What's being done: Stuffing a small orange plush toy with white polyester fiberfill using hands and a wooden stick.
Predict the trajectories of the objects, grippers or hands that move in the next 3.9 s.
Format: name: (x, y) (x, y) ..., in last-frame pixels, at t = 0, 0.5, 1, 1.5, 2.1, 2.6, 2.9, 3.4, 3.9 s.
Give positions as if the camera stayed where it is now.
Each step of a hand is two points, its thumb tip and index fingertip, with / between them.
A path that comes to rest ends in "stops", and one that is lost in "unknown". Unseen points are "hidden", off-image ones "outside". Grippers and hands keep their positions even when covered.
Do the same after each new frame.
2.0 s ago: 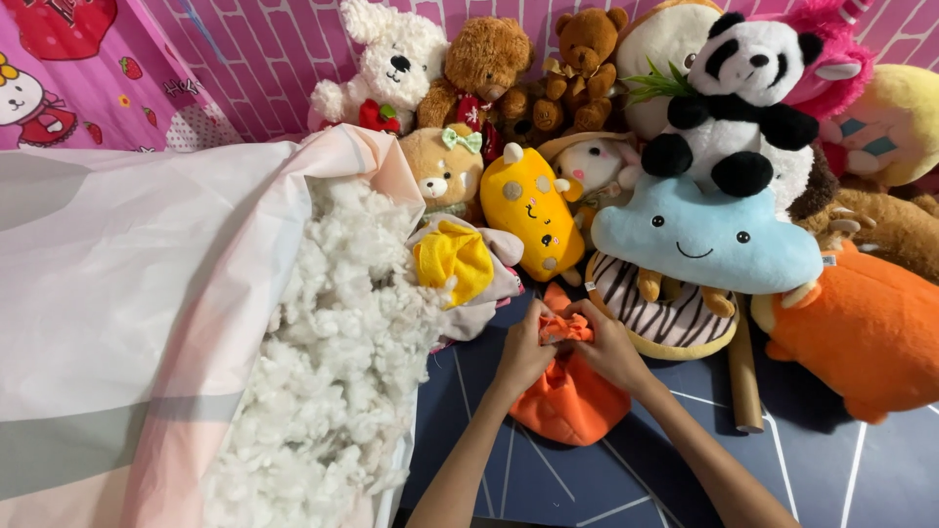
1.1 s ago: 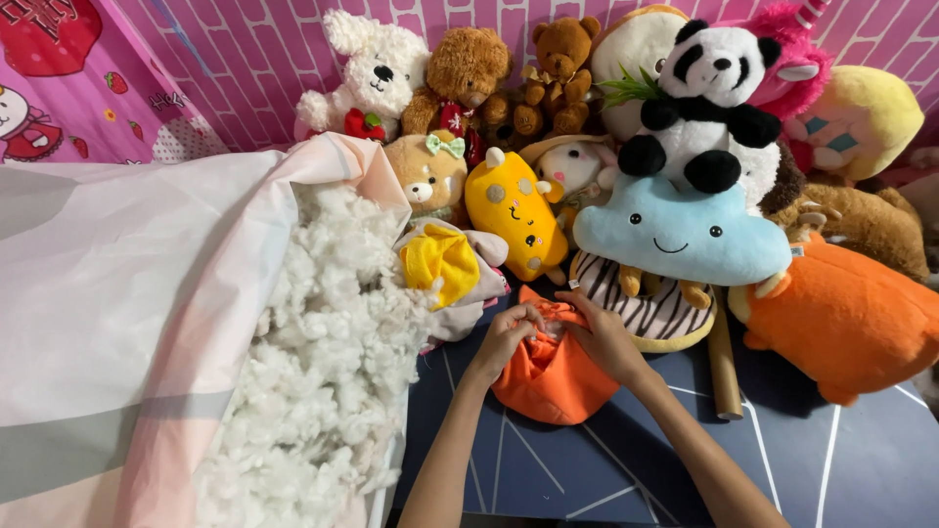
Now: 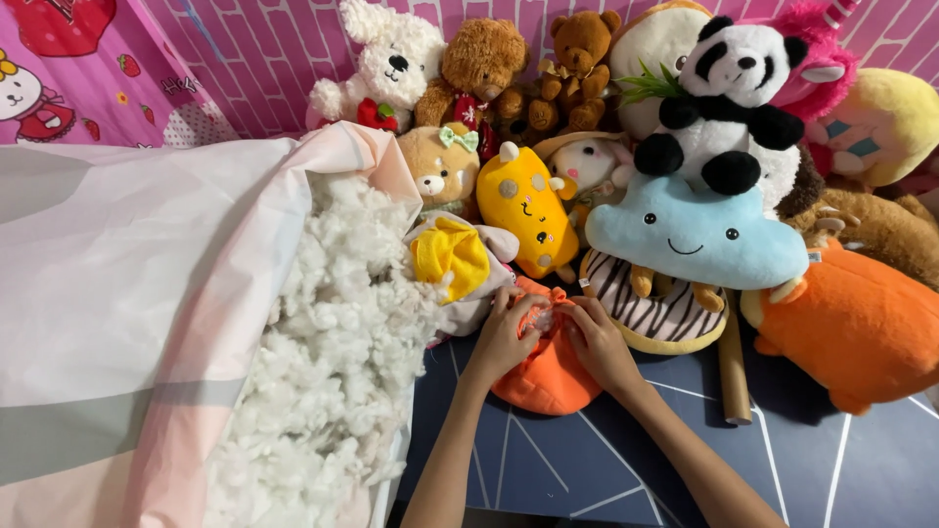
brown tube-shaped stick: (732, 364) (732, 364) (764, 356) (596, 321) (543, 300) (548, 304) (557, 320) (550, 352) (534, 329)
left hand: (532, 332)/(548, 303) (537, 333)/(553, 303) (544, 329)/(559, 307) (522, 319)/(540, 294) (514, 311)/(521, 290) (518, 310)/(512, 279) (521, 304)/(521, 286) (528, 310)/(533, 296) (525, 310)/(526, 293)
right hand: (569, 320)/(557, 308) (688, 330)/(683, 318) (785, 407)/(810, 397) (630, 375)/(639, 355) (547, 326)/(554, 308) (545, 339)/(550, 314) (588, 361)/(582, 352) (601, 386)/(596, 377) (618, 361)/(615, 350)

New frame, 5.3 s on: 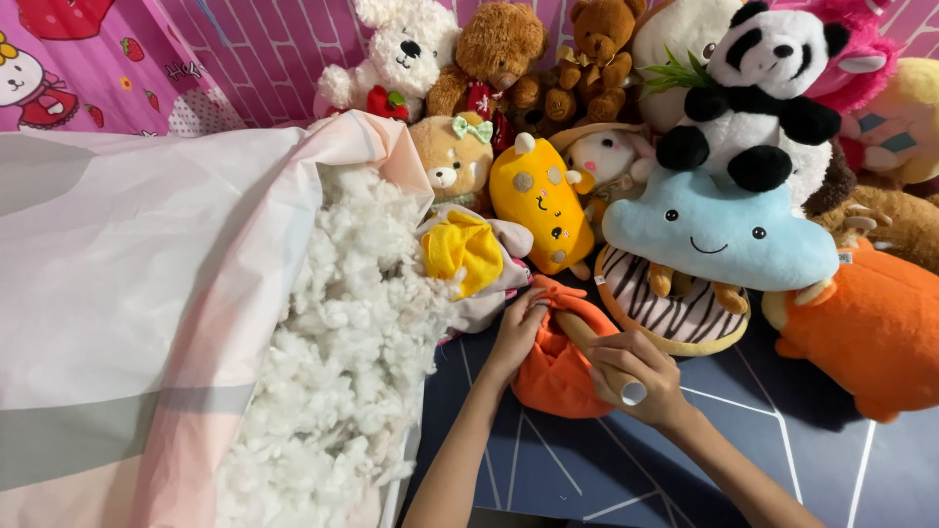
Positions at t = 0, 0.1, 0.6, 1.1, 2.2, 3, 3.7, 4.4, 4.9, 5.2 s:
small orange plush toy shell: (560, 358) (560, 355) (556, 354) (554, 351) (562, 356) (570, 355) (565, 343) stops
brown tube-shaped stick: (596, 352) (604, 359) (576, 358) (592, 338) (606, 357) (611, 357) (591, 357) (589, 347) (594, 359) (591, 355)
right hand: (590, 364)/(585, 358) (603, 377)/(599, 368) (570, 374)/(569, 366) (580, 347)/(577, 339) (609, 368)/(603, 363) (609, 376)/(605, 367) (582, 371)/(582, 365) (577, 351)/(576, 344) (583, 370)/(582, 360) (579, 363)/(578, 353)

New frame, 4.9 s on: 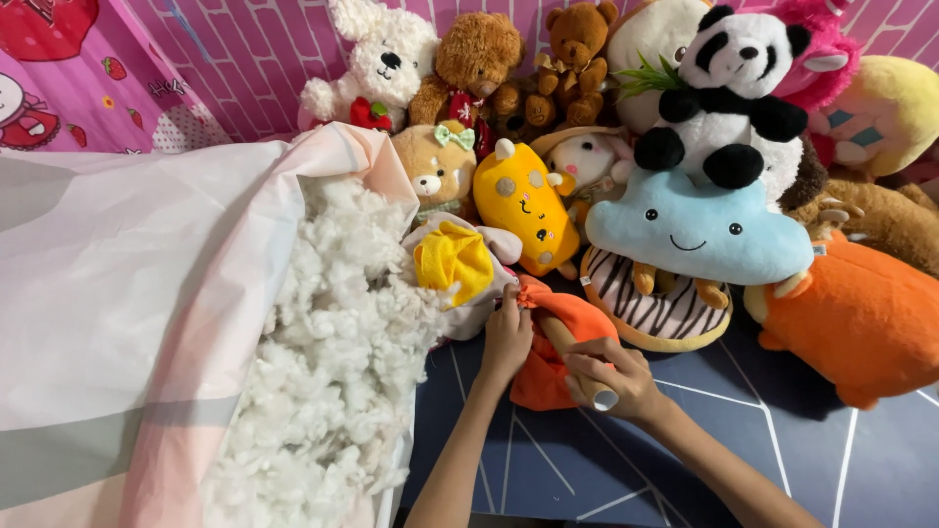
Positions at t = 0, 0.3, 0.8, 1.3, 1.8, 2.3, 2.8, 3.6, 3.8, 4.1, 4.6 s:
small orange plush toy shell: (556, 345) (554, 344) (555, 344) (557, 344) (558, 342) (559, 341) (553, 345) (564, 357) (561, 357) (556, 356) (531, 360)
brown tube-shaped stick: (577, 361) (573, 357) (578, 360) (584, 366) (576, 361) (573, 360) (609, 386) (719, 372) (705, 367) stops
left hand: (520, 305)/(523, 295) (522, 306)/(523, 292) (518, 309)/(520, 296) (520, 308)/(521, 293) (514, 307)/(514, 295) (527, 314)/(527, 298) (516, 309)/(520, 288) (543, 310)/(536, 280) (538, 308)/(533, 279) (531, 306)/(527, 277) (452, 381)/(444, 345)
right hand: (566, 373)/(565, 363) (562, 366)/(561, 356) (568, 371)/(565, 359) (578, 381)/(574, 371) (564, 369)/(566, 361) (558, 364)/(561, 357) (623, 422)/(619, 399) (693, 405)/(693, 385) (699, 409)/(677, 381) (713, 395)/(691, 373) (531, 361)/(511, 346)

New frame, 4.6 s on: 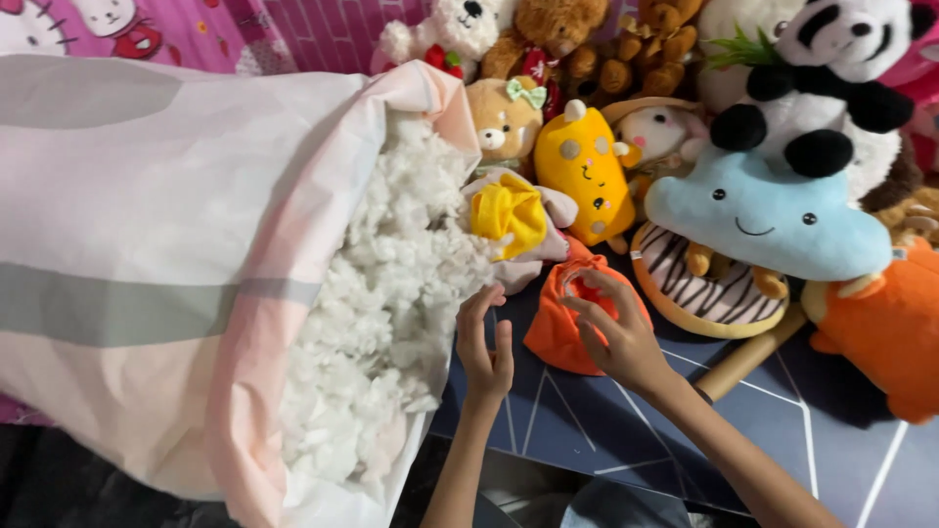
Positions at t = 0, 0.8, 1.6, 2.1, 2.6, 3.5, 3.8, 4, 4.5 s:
small orange plush toy shell: (578, 315) (578, 315) (578, 315) (578, 315) (578, 315) (603, 318) (604, 332) (598, 326) (593, 321)
clump of white fiberfill: hidden (427, 253) (477, 259) (499, 266) (524, 267) (637, 292) (626, 303) (616, 294) (609, 293)
left hand: (501, 320)/(498, 286) (410, 349)/(392, 284) (439, 341)/(417, 276) (496, 297)/(484, 251) (459, 299)/(461, 261) (571, 282)/(570, 264) (610, 294)/(630, 270) (603, 282)/(620, 260) (590, 296)/(596, 264)
right hand: (578, 313)/(561, 296) (440, 282)/(436, 269) (503, 270)/(495, 253) (516, 267)/(506, 257) (557, 271)/(548, 259) (654, 301)/(653, 292) (624, 321)/(628, 309) (617, 314)/(610, 302) (612, 310)/(604, 295)

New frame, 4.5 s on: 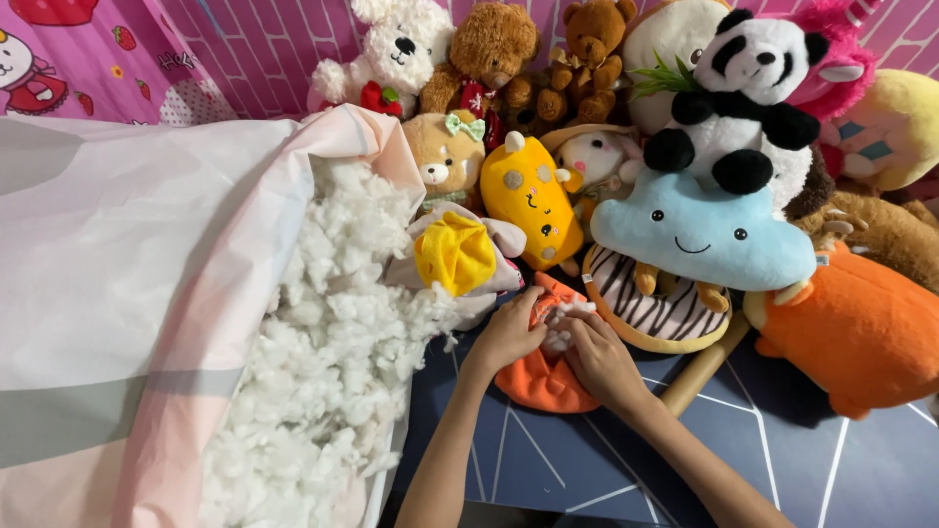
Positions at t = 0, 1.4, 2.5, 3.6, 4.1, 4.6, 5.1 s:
small orange plush toy shell: (549, 355) (558, 352) (556, 351) (567, 352) stops
left hand: (544, 328)/(548, 293) (547, 337)/(553, 293) (556, 331)/(556, 296) (540, 327)/(549, 274) (566, 365)/(565, 274) (543, 327)/(561, 273) (569, 340)/(558, 292)
right hand: (566, 342)/(557, 328) (584, 341)/(581, 309) (578, 329)/(584, 316) (612, 317)/(616, 301) (586, 324)/(585, 298) (578, 334)/(575, 311) (584, 331)/(589, 315)

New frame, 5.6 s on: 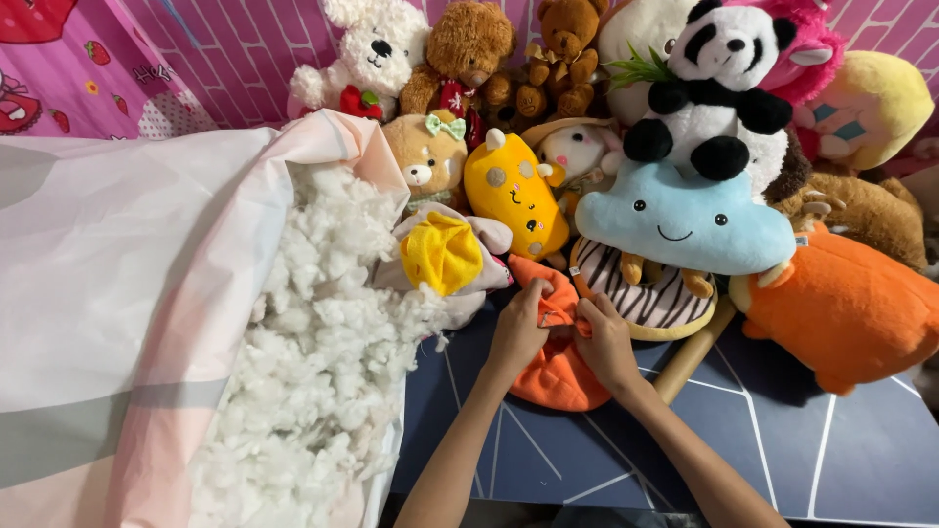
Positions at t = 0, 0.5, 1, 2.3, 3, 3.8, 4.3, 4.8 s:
small orange plush toy shell: (559, 343) (561, 346) (559, 347) (557, 344) (555, 343) (543, 347) (546, 361) (548, 354)
brown tube-shaped stick: (691, 353) (691, 353) (691, 353) (691, 353) (691, 353) (691, 353) (685, 358) (686, 385)
left hand: (547, 320)/(549, 293) (561, 333)/(571, 297) (552, 333)/(563, 277) (539, 325)/(547, 304) (542, 320)/(526, 294) (535, 335)/(512, 297) (548, 336)/(535, 303) (536, 317)/(527, 303)
right hand: (579, 320)/(583, 325) (575, 323)/(583, 317) (571, 325)/(570, 302) (568, 319)/(569, 327) (577, 315)/(572, 313) (613, 311)/(599, 299) (690, 393)/(649, 375) (636, 406)/(660, 408)

